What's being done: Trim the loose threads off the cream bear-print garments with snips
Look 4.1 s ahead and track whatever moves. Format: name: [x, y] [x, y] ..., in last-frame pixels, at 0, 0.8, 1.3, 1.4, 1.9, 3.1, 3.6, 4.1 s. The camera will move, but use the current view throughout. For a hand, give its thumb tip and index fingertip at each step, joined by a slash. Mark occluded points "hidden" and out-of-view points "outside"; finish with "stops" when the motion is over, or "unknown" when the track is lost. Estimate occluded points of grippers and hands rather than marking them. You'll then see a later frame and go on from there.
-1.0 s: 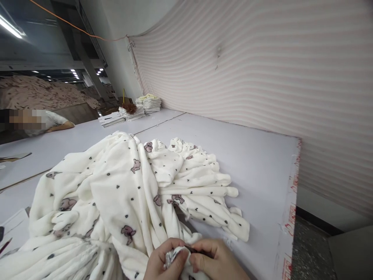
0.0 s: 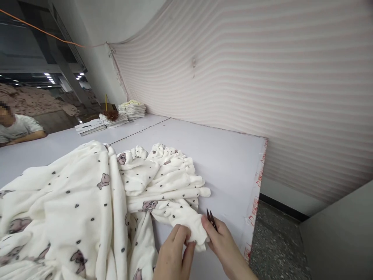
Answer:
black thread snips: [212, 221] [200, 238] [203, 237] [204, 235] [196, 237] [185, 217] [191, 231] [182, 229]
cream bear-print garment: [181, 219] [174, 221] [173, 226] [173, 226] [173, 226] [144, 228] hidden hidden
cream bear-print garment: hidden hidden hidden hidden hidden [171, 213] [168, 240] [163, 238]
left hand: [190, 244]/[191, 243] [183, 233]/[186, 242] [184, 236]/[186, 248] [184, 235]/[186, 246] [183, 243]/[185, 232] unknown
right hand: [201, 214]/[200, 226] [190, 234]/[188, 235] [192, 236]/[192, 237] [192, 237]/[192, 237] [187, 240]/[186, 243] [183, 221]/[179, 218] [189, 237]/[185, 220] [178, 232]/[172, 233]

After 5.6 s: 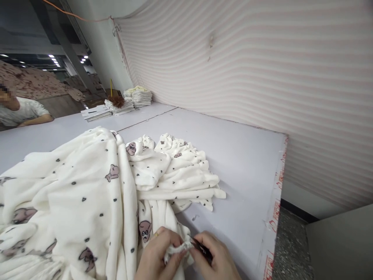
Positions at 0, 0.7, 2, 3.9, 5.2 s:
black thread snips: [202, 249] [194, 235] [188, 241] [214, 197] [209, 229]
cream bear-print garment: hidden hidden [187, 196] [188, 194] [186, 210]
left hand: [179, 246]/[180, 251] [185, 238]/[186, 237] [175, 224]/[175, 224] [182, 219]/[184, 206] [189, 218]/[191, 215]
right hand: [194, 247]/[193, 247] [188, 232]/[186, 239] [186, 245]/[181, 234] [215, 198]/[209, 195] [201, 228]/[194, 216]

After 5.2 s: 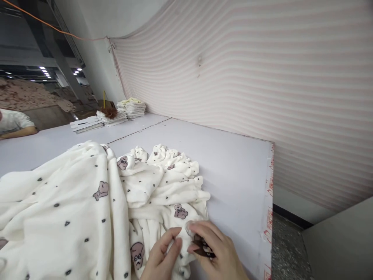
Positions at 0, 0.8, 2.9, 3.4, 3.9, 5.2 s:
black thread snips: [203, 247] [197, 244] [210, 217] [203, 235] [203, 241] [189, 238]
cream bear-print garment: [180, 227] [177, 237] hidden hidden hidden hidden
cream bear-print garment: hidden hidden [186, 221] [179, 232] [176, 233] [170, 240]
left hand: [182, 236]/[185, 232] [181, 236]/[182, 240] [187, 244]/[185, 231] [186, 240]/[176, 217] unknown
right hand: [195, 246]/[188, 233] [189, 246]/[185, 237] [205, 207]/[204, 226] [195, 220]/[196, 244] [199, 239]/[195, 230] [178, 234]/[174, 227]

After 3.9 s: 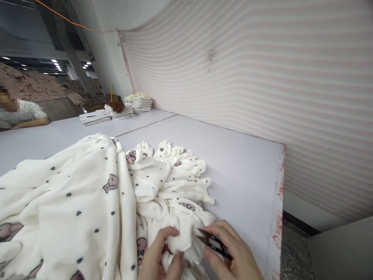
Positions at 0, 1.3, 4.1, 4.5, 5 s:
black thread snips: [213, 243] [198, 238] [187, 191] [255, 248] outside
cream bear-print garment: [184, 232] [178, 238] hidden hidden hidden
cream bear-print garment: [150, 177] [150, 177] [167, 216] [202, 235] [199, 233]
right hand: [209, 240]/[204, 231] [187, 233]/[183, 226] [180, 197]/[176, 186] [240, 246]/[228, 231] outside/[233, 265]

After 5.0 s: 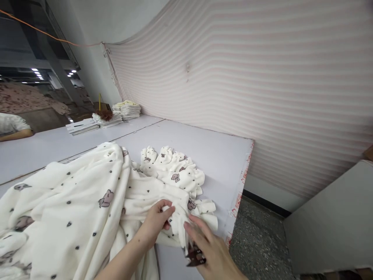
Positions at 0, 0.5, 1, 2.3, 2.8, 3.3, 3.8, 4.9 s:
black thread snips: [195, 255] [209, 223] [208, 223] [212, 234] [202, 226] [201, 236] [204, 235] [217, 213]
cream bear-print garment: [170, 208] [179, 217] [179, 214] [177, 213] [176, 214] [175, 217] [176, 216] [150, 213]
cream bear-print garment: hidden hidden hidden hidden [200, 205] [200, 205] [200, 205] [193, 211]
left hand: [177, 204]/[173, 209] [192, 249]/[184, 228] [187, 233]/[191, 230] [186, 232]/[193, 227] [189, 233]/[190, 227] [186, 227]/[187, 235] [187, 227]/[188, 234] [194, 230]/[195, 211]
right hand: [204, 253]/[188, 221] [197, 220]/[196, 216] [209, 225]/[207, 223] [204, 236]/[202, 231] [192, 223]/[192, 233] [196, 239]/[191, 230] [196, 234]/[190, 232] [209, 207]/[210, 217]

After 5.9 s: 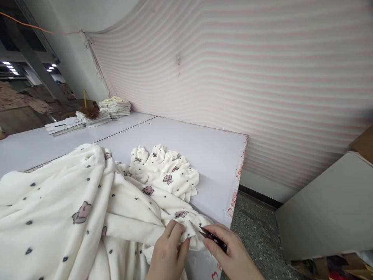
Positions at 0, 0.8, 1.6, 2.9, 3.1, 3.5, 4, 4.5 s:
black thread snips: [214, 238] [205, 227] [195, 242] [203, 212] [199, 218] [189, 239] [199, 244] [191, 226]
cream bear-print garment: [188, 226] [184, 234] [177, 240] [125, 224] stops
cream bear-print garment: hidden hidden hidden [177, 230] [178, 236] [172, 235] [175, 239] [173, 240]
right hand: [204, 239]/[200, 231] [194, 224]/[192, 222] [189, 243]/[184, 233] [196, 213]/[194, 215] [192, 216]/[188, 225] [190, 238]/[178, 228] [191, 244]/[186, 238] [184, 224]/[182, 228]

